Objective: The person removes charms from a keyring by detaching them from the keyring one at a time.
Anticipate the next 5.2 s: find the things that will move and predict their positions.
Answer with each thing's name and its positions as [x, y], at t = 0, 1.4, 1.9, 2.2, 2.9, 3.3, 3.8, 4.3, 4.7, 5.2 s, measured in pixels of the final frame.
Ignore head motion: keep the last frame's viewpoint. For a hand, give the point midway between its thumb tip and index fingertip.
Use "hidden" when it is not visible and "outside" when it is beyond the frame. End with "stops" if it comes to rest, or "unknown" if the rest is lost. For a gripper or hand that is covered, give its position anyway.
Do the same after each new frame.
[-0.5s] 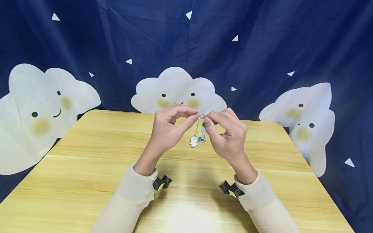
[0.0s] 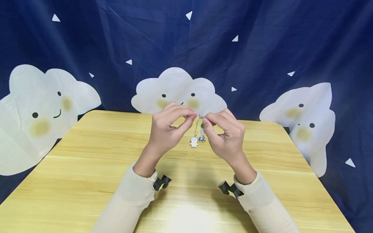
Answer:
metal key on a small ring: [196, 126] [195, 126] [194, 126] [195, 127] [194, 128] [188, 128] [180, 136] [176, 150] [173, 147] [175, 144]
keyring with white, blue and green charms: [199, 133] [199, 134] [199, 134] [199, 134] [199, 134] [197, 134] [194, 139] [188, 146] [189, 143] [191, 140]
left hand: [194, 116] [192, 116] [192, 116] [192, 116] [192, 119] [187, 117] [179, 128] [175, 143] [171, 140] [174, 137]
right hand: [204, 120] [204, 121] [203, 121] [203, 121] [204, 120] [201, 118] [191, 131] [185, 143] [183, 138] [185, 136]

